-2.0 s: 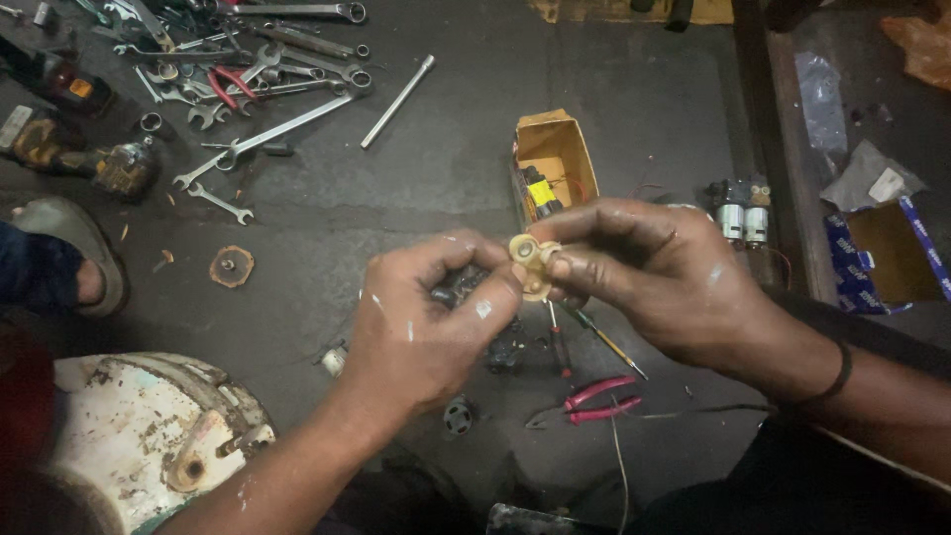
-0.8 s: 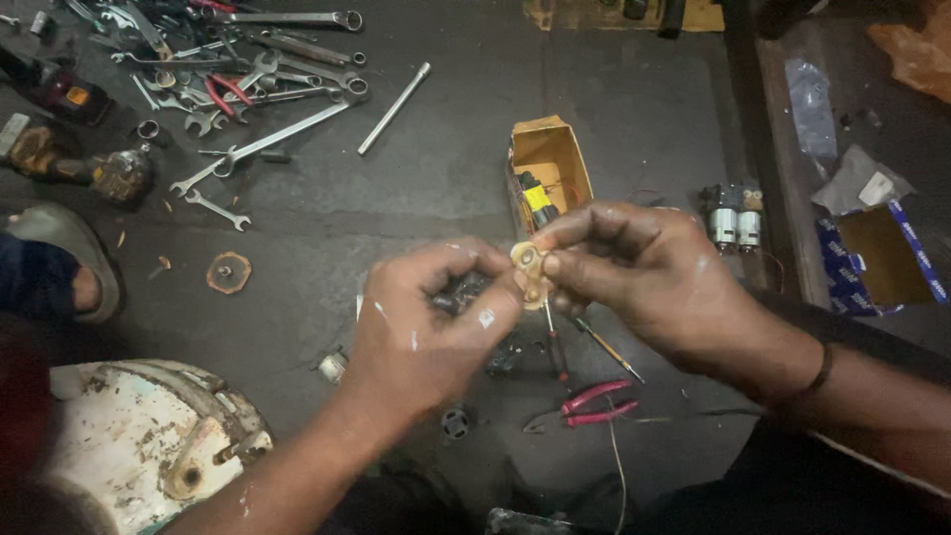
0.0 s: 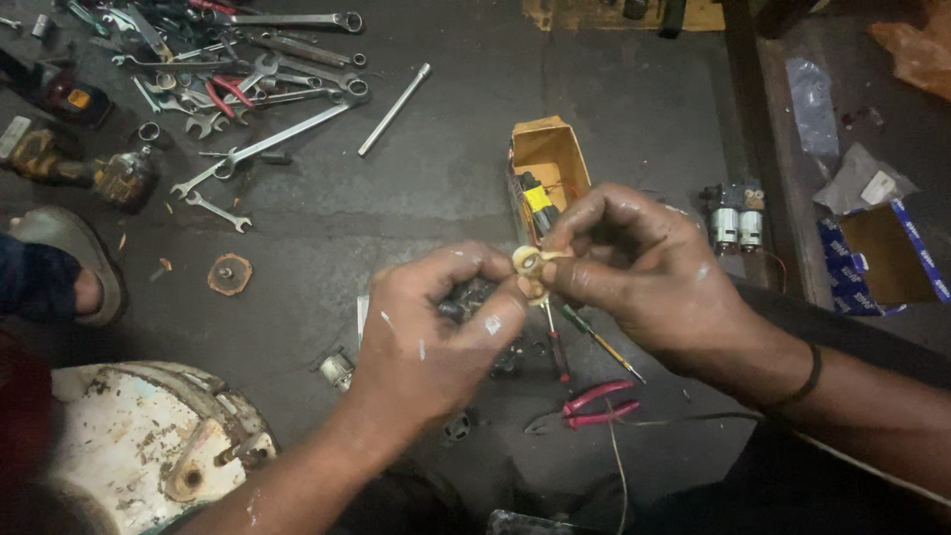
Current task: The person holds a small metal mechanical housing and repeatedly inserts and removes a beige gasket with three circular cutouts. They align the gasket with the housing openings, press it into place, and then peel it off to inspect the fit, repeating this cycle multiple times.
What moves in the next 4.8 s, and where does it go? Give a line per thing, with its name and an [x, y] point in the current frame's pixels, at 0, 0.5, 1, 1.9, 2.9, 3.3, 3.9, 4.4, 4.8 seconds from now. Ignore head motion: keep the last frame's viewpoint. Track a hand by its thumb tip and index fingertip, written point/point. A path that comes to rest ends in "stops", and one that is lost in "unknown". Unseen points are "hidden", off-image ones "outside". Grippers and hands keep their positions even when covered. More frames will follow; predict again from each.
beige three-lobed gasket: [533, 272] [529, 266] [531, 268] [522, 253] [533, 251] [516, 264] stops
dark grey square pump housing: [470, 300] [453, 287] [458, 289] [464, 320] [473, 267] [493, 265] [495, 260] stops
left hand: [520, 292]/[518, 282] [502, 278]/[503, 280] [504, 282]/[507, 283] [472, 246]/[494, 250] [440, 234]/[460, 217] [462, 236]/[484, 221] [518, 297]/[487, 217] [511, 301]/[492, 222] [530, 293]/[497, 222]
right hand: [550, 273]/[556, 256] [553, 279]/[543, 239] [552, 273]/[545, 244] [551, 276]/[548, 234] [564, 271]/[551, 237] [549, 283]/[537, 240] [550, 283]/[542, 242] [542, 287]/[541, 250] [543, 287]/[543, 249]

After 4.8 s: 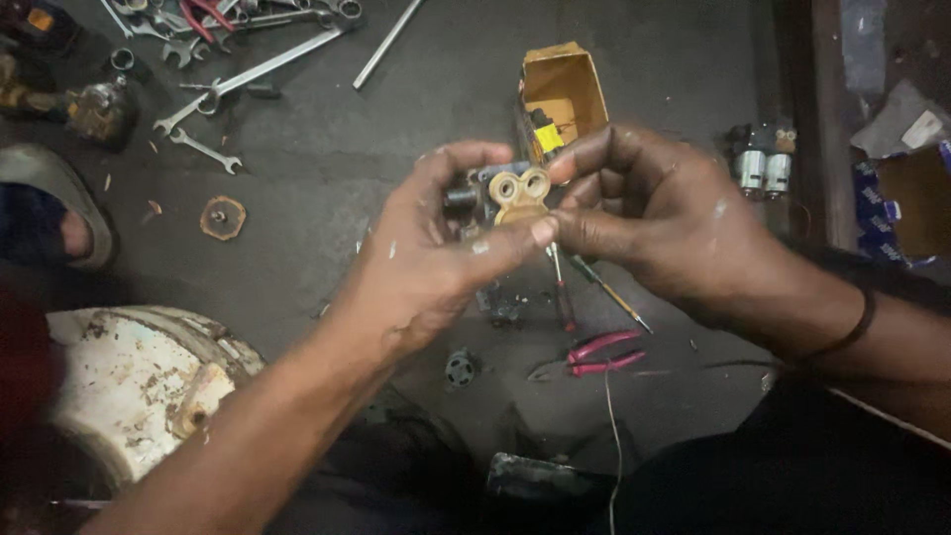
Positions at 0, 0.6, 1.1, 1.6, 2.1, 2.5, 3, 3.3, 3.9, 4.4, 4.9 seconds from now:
beige three-lobed gasket: [520, 198] [518, 186] [507, 179] [460, 200] [466, 206] [470, 205] [476, 202] [476, 203] [476, 206] [476, 218] [490, 184]
dark grey square pump housing: [501, 196] [494, 187] [486, 176] [445, 193] [450, 198] [456, 199] [462, 196] [461, 198] [461, 198] [468, 217] [489, 189]
left hand: [538, 234]/[504, 157] [530, 210]/[498, 153] [518, 192]/[487, 134] [451, 216]/[443, 152] [457, 216]/[447, 160] [466, 215]/[457, 162] [465, 215]/[458, 158] [468, 213]/[462, 157] [458, 209]/[461, 159] [446, 229]/[471, 171] [448, 207]/[491, 131]
right hand: [553, 229]/[553, 188] [551, 224]/[553, 199] [549, 249]/[557, 241] [534, 291]/[525, 282] [527, 297]/[526, 289] [528, 304]/[527, 293] [536, 268]/[531, 272] [527, 256]/[534, 244] [537, 297]/[547, 296] [530, 286]/[546, 293] [549, 97]/[543, 91]

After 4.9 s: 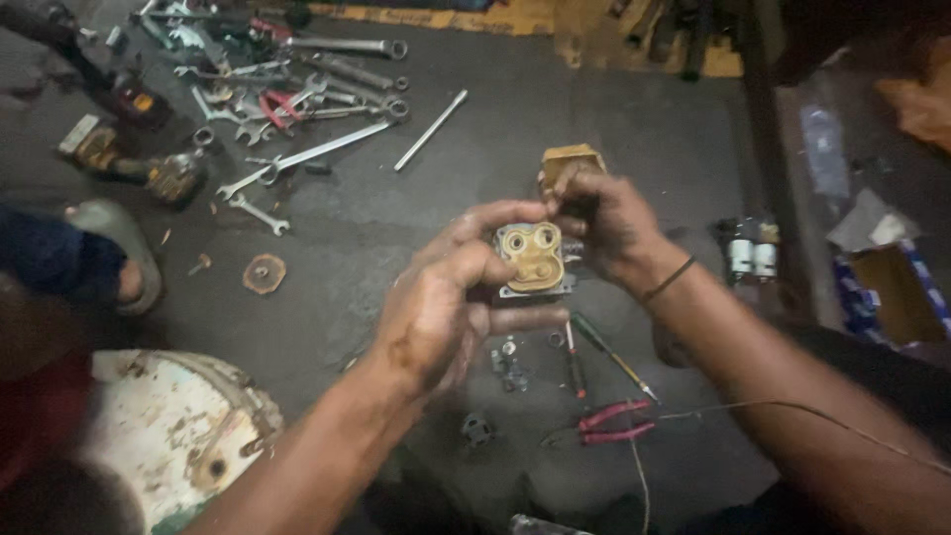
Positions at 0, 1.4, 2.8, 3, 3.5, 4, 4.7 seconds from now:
beige three-lobed gasket: [530, 256] [529, 368] [532, 407] stops
dark grey square pump housing: [529, 260] [550, 311] [579, 321] stops
left hand: [496, 272]/[531, 214] [547, 317]/[567, 277] [581, 348]/[580, 256] [582, 350]/[580, 260] [576, 347]/[576, 258] [578, 347]/[579, 253] [583, 349]/[585, 260]
right hand: [569, 187]/[565, 183] [605, 324]/[585, 298] [602, 326]/[601, 307] [601, 325]/[603, 314] [602, 328]/[603, 308] [599, 323]/[603, 301] [602, 325]/[611, 306]

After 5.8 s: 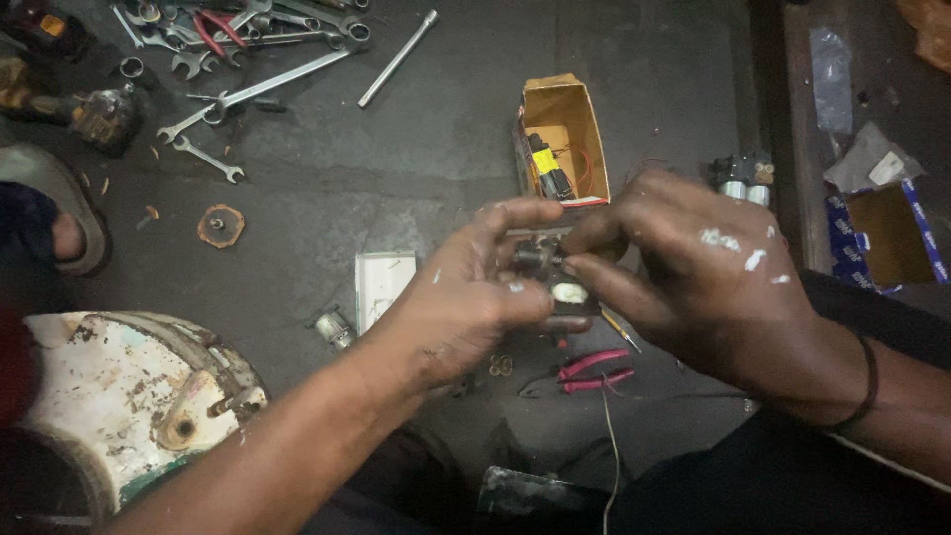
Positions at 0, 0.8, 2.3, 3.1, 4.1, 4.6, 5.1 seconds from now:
small white valve plug: hidden hidden [600, 234] [579, 252] [564, 255] stops
left hand: [541, 306]/[552, 216] [531, 285]/[540, 222] [531, 277]/[539, 210] [548, 283]/[551, 214] [554, 283]/[553, 217] [558, 286]/[558, 226] [549, 288]/[559, 225]
right hand: [577, 266]/[598, 246] [675, 188]/[646, 163] [628, 235]/[603, 227] [599, 259]/[588, 228] [577, 267]/[566, 203] [572, 268]/[558, 208] [576, 266]/[560, 208]

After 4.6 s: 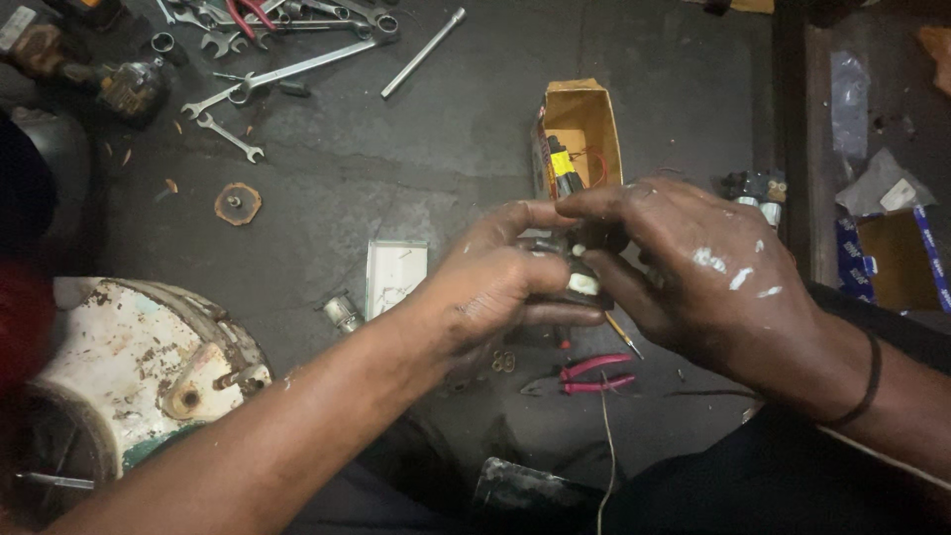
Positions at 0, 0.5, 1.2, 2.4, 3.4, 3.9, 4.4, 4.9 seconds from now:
dark grey square pump housing: [581, 267] [581, 267] [581, 266] [579, 267] [558, 269] [554, 264] stops
small white valve plug: [578, 250] [578, 250] [572, 248] [568, 248] [547, 251] [541, 248] stops
left hand: [571, 279]/[573, 223] [563, 282]/[574, 222] [555, 279]/[569, 220] [558, 275]/[564, 220] [538, 282]/[539, 223] [531, 270]/[542, 213] [535, 265]/[546, 207] [528, 272]/[545, 212]
right hand: [586, 263]/[577, 203] [590, 262]/[579, 204] [672, 191]/[668, 142] [603, 235]/[601, 205] [544, 310]/[555, 236] [557, 232]/[528, 181] [551, 283]/[544, 230] [545, 284]/[536, 238]

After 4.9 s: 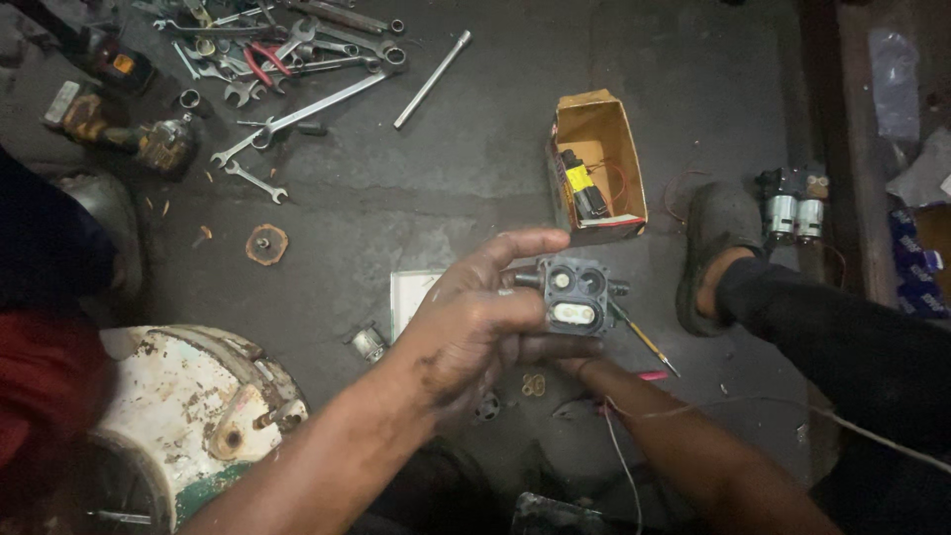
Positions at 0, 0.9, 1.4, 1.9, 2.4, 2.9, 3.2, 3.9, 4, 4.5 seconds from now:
beige three-lobed gasket: [533, 385] [533, 385] [533, 385] [563, 322] [633, 171] [686, 267] [650, 294] [614, 295] [615, 294] [622, 291]
left hand: [548, 314]/[563, 244] [548, 312]/[568, 240] [565, 301]/[568, 239] [558, 300]/[568, 241] [546, 299]/[577, 236] stops
right hand: [570, 309]/[558, 261] [543, 276]/[521, 272] [530, 387]/[526, 355] [515, 351]/[506, 334] [668, 160]/[649, 174] [700, 236]/[686, 258] [656, 250]/[658, 280] [651, 264]/[639, 285] [652, 263]/[633, 282] [663, 261]/[654, 279]

